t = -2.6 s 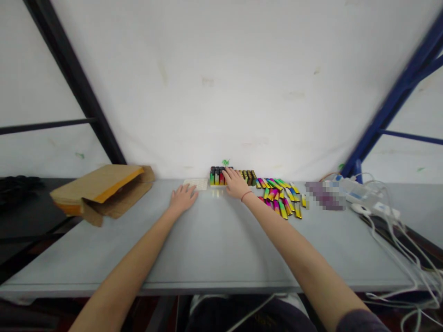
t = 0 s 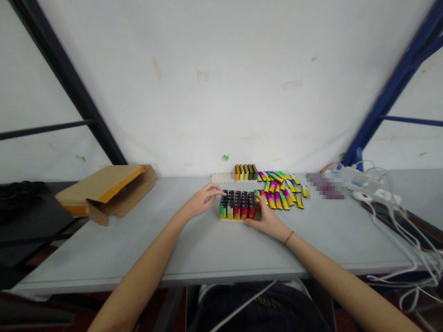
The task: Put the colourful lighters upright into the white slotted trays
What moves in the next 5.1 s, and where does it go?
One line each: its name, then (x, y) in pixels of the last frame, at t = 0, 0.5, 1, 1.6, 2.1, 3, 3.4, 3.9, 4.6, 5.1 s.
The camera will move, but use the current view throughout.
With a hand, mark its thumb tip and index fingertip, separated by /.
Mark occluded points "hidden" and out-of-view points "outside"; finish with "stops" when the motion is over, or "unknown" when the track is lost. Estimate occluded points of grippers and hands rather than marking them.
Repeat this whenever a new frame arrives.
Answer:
right hand: (246, 221)/(252, 194) (246, 220)/(251, 195) (246, 220)/(251, 195) (246, 221)/(251, 195) (246, 221)/(250, 196) (238, 213)/(236, 195) (225, 212)/(225, 195) (228, 205)/(229, 193) (229, 205)/(229, 193) (227, 193)/(226, 196)

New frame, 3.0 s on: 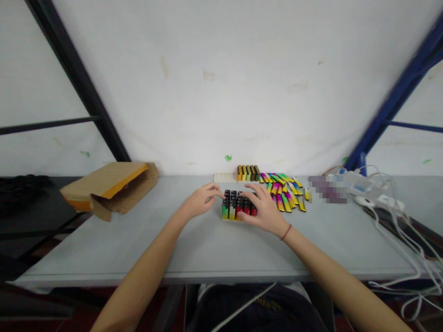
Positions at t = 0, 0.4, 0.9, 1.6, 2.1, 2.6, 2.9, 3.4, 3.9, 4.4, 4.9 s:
magenta and gold lighter: hidden hidden hidden hidden (226, 196) (223, 186) (233, 165) (245, 190) (254, 192) (254, 189) (255, 185)
left hand: (212, 198)/(225, 200) (213, 198)/(227, 195) (217, 196)/(226, 194) (224, 197)/(227, 195) (226, 195)/(226, 196) (223, 179)/(227, 177) (231, 155)/(235, 154) (249, 183)/(247, 183) (254, 184)/(256, 188) (252, 184)/(256, 183) (254, 196)/(260, 190)
right hand: (240, 214)/(239, 196) (227, 212)/(227, 196) (231, 206)/(231, 193) (231, 205)/(231, 194) (230, 194)/(229, 196) (227, 177)/(224, 179) (247, 161)/(246, 156) (255, 204)/(251, 197) (255, 202)/(253, 190) (256, 193)/(252, 190) (264, 192)/(260, 189)

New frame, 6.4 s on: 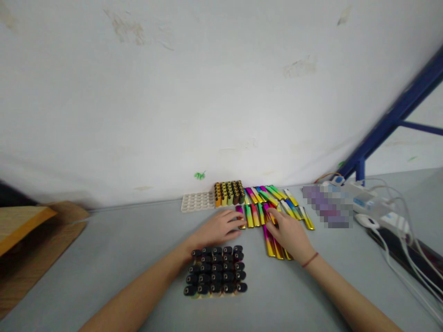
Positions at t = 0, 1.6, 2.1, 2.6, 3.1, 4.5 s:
white slotted tray: (216, 273) (215, 274) (268, 260) (285, 237) (285, 231) (284, 230)
right hand: (269, 220)/(268, 212) (234, 311)/(234, 250) (278, 268)/(278, 233) (291, 223)/(283, 215) (289, 216)/(284, 215) (287, 208)/(282, 212)

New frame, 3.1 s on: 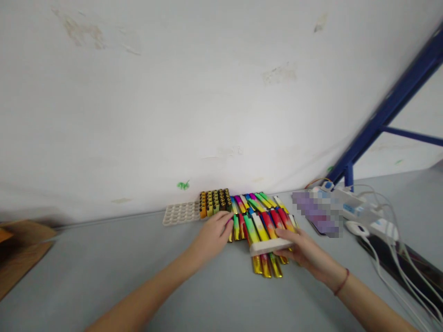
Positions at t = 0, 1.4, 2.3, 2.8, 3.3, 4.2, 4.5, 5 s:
white slotted tray: (272, 245) (272, 244) hidden hidden (263, 231) (144, 225) stops
left hand: (236, 223)/(241, 220) (236, 240)/(239, 231) (234, 241)/(238, 232) (231, 242)/(236, 230) (220, 241)/(228, 231) (128, 223)/(126, 219) (127, 220)/(124, 216) (197, 230)/(201, 224)
right hand: (275, 230)/(272, 228) (274, 221)/(270, 223) unknown

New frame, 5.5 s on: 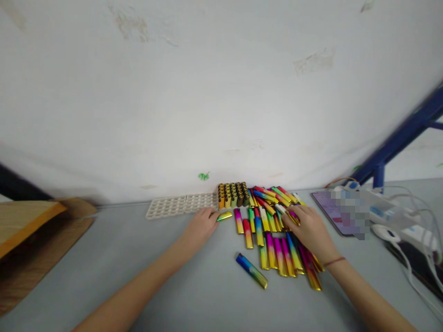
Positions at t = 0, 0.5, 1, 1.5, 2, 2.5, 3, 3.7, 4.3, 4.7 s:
green and gold lighter: (223, 217) (270, 230) (273, 223) (274, 223) hidden hidden hidden hidden hidden hidden
blue and gold lighter: (252, 270) (252, 270) (252, 269) (287, 224) hidden hidden hidden hidden hidden hidden
left hand: (217, 221)/(222, 216) (249, 245)/(255, 235) (248, 271)/(248, 262) (242, 244)/(247, 231) (271, 282)/(275, 246) (271, 276)/(276, 243) (240, 268)/(234, 273) (188, 221)/(183, 211) (198, 230)/(196, 217) (206, 235)/(204, 223)
right hand: (286, 215)/(286, 213) (278, 243)/(271, 232) (273, 253)/(270, 235) (287, 232)/(289, 229) (307, 245)/(309, 236) (301, 269)/(302, 253) (247, 310)/(251, 311) (225, 287)/(231, 285) (231, 283)/(236, 283) (233, 282)/(238, 286)

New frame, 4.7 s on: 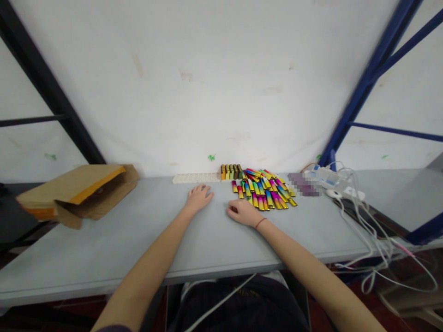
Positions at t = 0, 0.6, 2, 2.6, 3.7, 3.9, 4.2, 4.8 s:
white slotted tray: (185, 178) (185, 178) (198, 193) (205, 198) (229, 206) stops
red and gold lighter: (240, 192) (240, 192) (239, 194) (234, 206) (262, 190) (263, 190) (262, 190) (256, 189)
left hand: (212, 193)/(210, 188) (189, 187)/(186, 178) (197, 197)/(197, 192) (201, 208)/(198, 190) (217, 221)/(217, 198) stops
right hand: (229, 210)/(232, 214) (229, 211)/(232, 215) (239, 200)/(239, 202) (234, 207)/(230, 203) (265, 179)/(260, 194) (266, 179)/(261, 193) (265, 179)/(260, 193) (256, 179)/(253, 190)

